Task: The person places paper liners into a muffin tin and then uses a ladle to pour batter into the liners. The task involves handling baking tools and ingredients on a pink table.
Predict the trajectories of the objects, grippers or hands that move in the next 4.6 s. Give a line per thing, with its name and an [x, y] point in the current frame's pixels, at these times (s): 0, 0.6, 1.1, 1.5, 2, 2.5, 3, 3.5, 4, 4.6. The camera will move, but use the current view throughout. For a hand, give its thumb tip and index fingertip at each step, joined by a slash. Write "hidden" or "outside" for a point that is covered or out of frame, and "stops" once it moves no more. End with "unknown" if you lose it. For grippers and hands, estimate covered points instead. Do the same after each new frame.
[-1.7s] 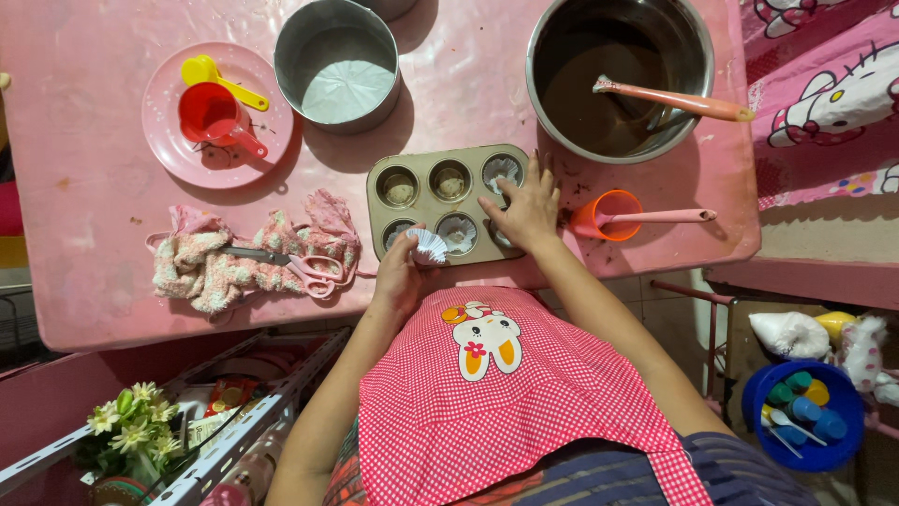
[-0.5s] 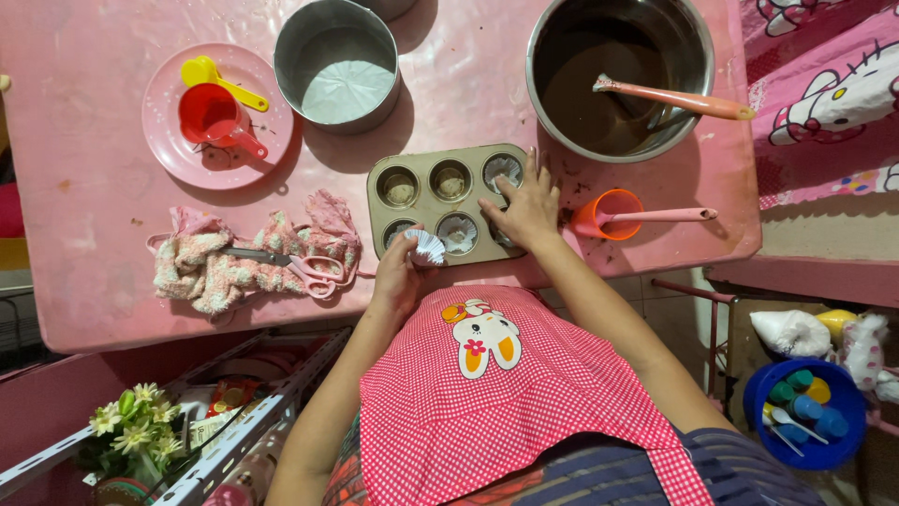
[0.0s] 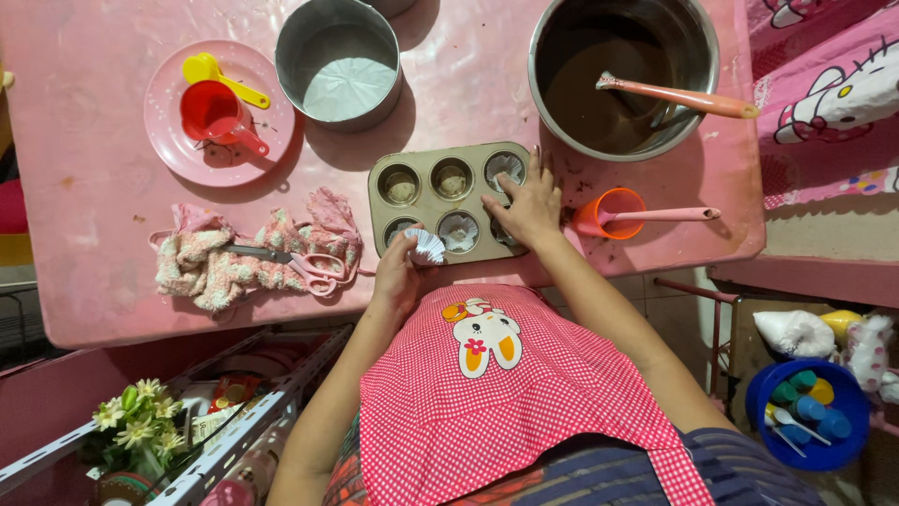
right hand: [481, 198]/[498, 180] [482, 199]/[497, 179] [482, 200]/[497, 180] [483, 201]/[498, 181] [483, 201]/[498, 181] [483, 201]/[498, 181] [483, 201]/[498, 180] [493, 198]/[512, 175] [483, 218]/[497, 191] [485, 207]/[501, 189]

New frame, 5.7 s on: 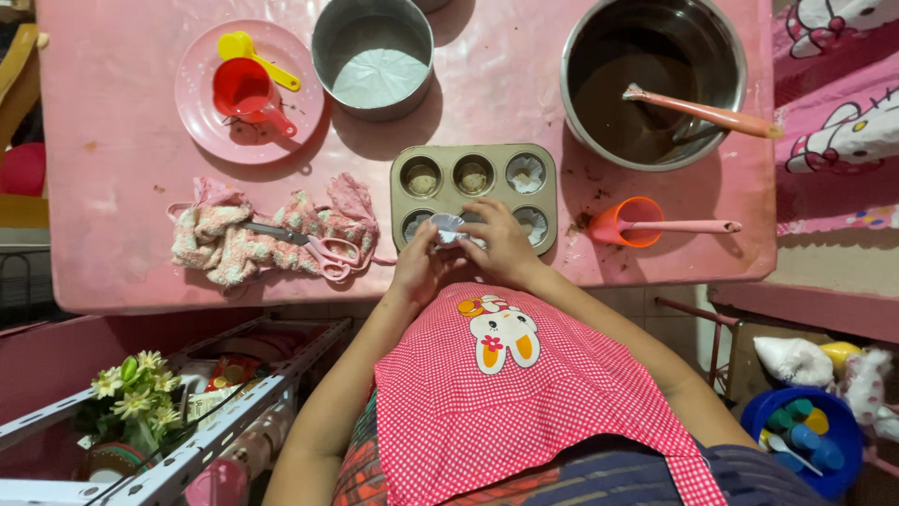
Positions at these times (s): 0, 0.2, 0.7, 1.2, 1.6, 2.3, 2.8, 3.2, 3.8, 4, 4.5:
stack of white paper liners: [447, 231] [446, 229] [450, 227] [450, 231] [456, 241] [461, 219] [468, 216] [465, 224] [435, 241] stops
white paper liner: hidden hidden hidden hidden hidden hidden hidden hidden [494, 175] [484, 166] [471, 173]
left hand: [436, 227]/[442, 219] [435, 226]/[443, 214] [429, 222]/[442, 211] [433, 223]/[445, 214] [441, 227]/[451, 219] [471, 223]/[462, 198] [476, 237]/[469, 190] [466, 237]/[460, 199] [429, 245]/[430, 218] stops
right hand: [459, 241]/[456, 232] [460, 239]/[461, 234] [464, 236]/[466, 232] [461, 247]/[465, 242] [468, 247]/[469, 241] [468, 232]/[467, 227] [475, 229]/[478, 225] [472, 240]/[473, 235] [491, 184]/[493, 179] [475, 180]/[478, 179] [469, 190]/[470, 182]

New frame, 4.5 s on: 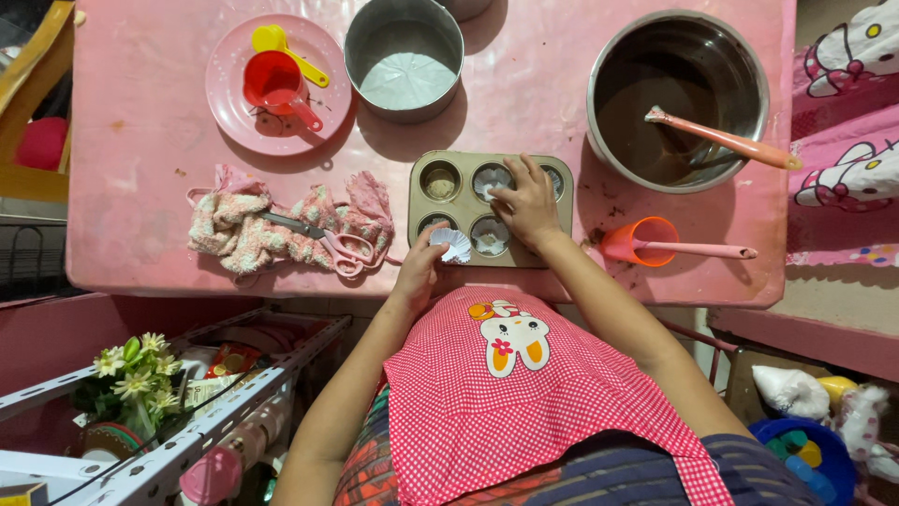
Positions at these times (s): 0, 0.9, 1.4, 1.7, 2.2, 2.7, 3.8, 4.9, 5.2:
left hand: [446, 245]/[446, 222] [446, 246]/[444, 223] [444, 248]/[442, 224] [446, 246]/[444, 224] [447, 248]/[447, 226] [451, 249]/[450, 225] [443, 244]/[443, 228] [433, 238]/[458, 236] [429, 240]/[457, 239]
right hand: [489, 200]/[490, 192] [473, 216]/[490, 193] [471, 215]/[485, 190] [477, 215]/[489, 192] [486, 221]/[497, 192] [483, 219]/[496, 197] [489, 219]/[504, 188] [467, 268]/[467, 264] [466, 268]/[467, 265]

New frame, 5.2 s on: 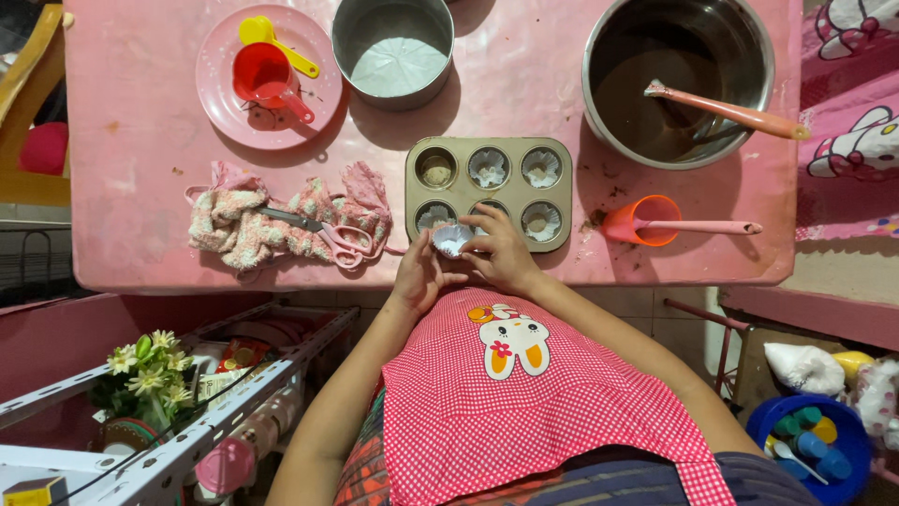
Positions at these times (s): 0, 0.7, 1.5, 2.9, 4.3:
stack of white paper liners: [452, 239] [456, 232] [433, 241] [412, 242] [398, 239]
white paper liner: hidden hidden [486, 191] [444, 170] [438, 172]
left hand: [422, 228]/[451, 226] [443, 233]/[449, 212] [414, 230]/[426, 218] [396, 234]/[401, 222] [385, 235]/[385, 225]
right hand: [461, 255]/[461, 251] [462, 249]/[465, 244] [473, 199]/[474, 192] [439, 191]/[441, 172] [425, 212]/[434, 177]

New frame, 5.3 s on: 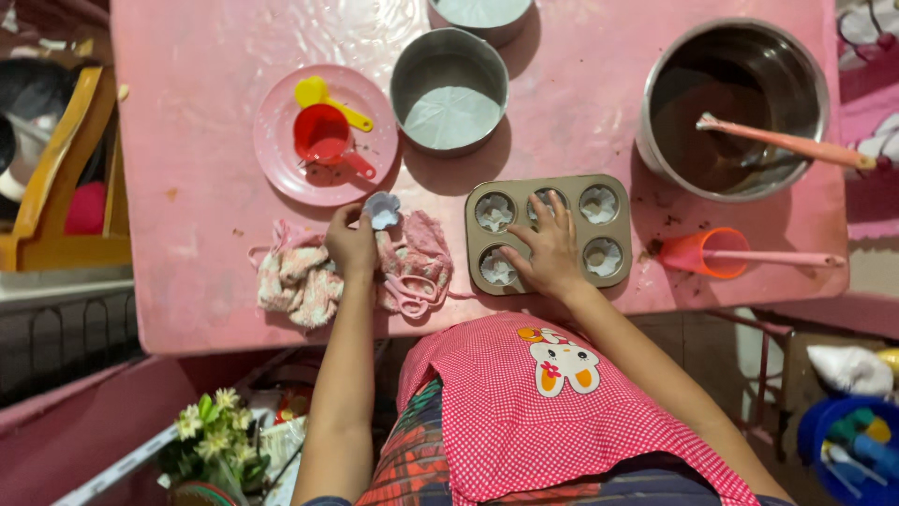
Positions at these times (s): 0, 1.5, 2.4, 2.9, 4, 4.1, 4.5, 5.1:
left hand: [366, 216]/[360, 206] [627, 275]/[635, 252] [587, 289]/[583, 262] [511, 277]/[501, 253] [381, 138]/[372, 115] [368, 125]/[367, 118] [362, 113]/[363, 116] [377, 136]/[379, 136]
right hand: [500, 247]/[508, 228] [755, 287]/[761, 283] [740, 295]/[743, 297] [642, 293]/[642, 287] [516, 253]/[518, 248] [521, 250]/[523, 247] [527, 247]/[531, 243] [573, 259]/[574, 252]

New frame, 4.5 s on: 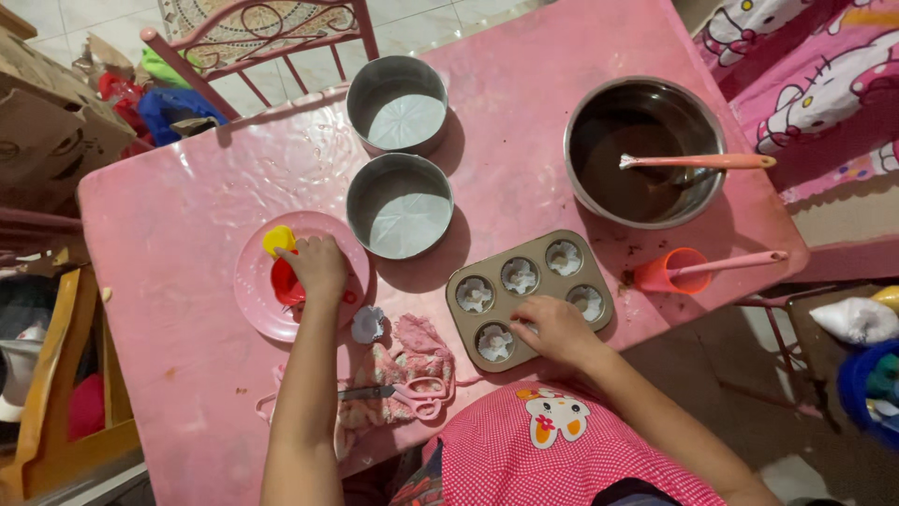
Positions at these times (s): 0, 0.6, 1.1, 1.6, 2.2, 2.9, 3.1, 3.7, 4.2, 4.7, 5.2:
yellow measuring spoon: [282, 243] [307, 247] [465, 292] [596, 266] [543, 214] [553, 214] [551, 222] [556, 216] stops
pink-handled spatula: [692, 160] [692, 160] [692, 160] [692, 172] [724, 191] [768, 185] [741, 188] [673, 181] [703, 133] [717, 211] [681, 221]
steel bowl of chocolate batter: [645, 152] [645, 152] [645, 152] [645, 152] [645, 152] [637, 175] stops
left hand: [327, 247]/[329, 248] [346, 265]/[348, 264] [478, 313]/[484, 312] [618, 313]/[612, 315] [588, 244]/[583, 248] [584, 237]/[577, 245] [581, 244]/[578, 255] [582, 242]/[573, 246] stops
right hand: [511, 326]/[513, 320] [556, 325]/[554, 318] [678, 275]/[678, 262] [706, 181]/[710, 161] [755, 205]/[743, 193] [819, 184]/[795, 180] [797, 195]/[787, 183] [697, 167]/[691, 173] [745, 123]/[742, 134] [754, 217]/[740, 221] [728, 218]/[705, 216]

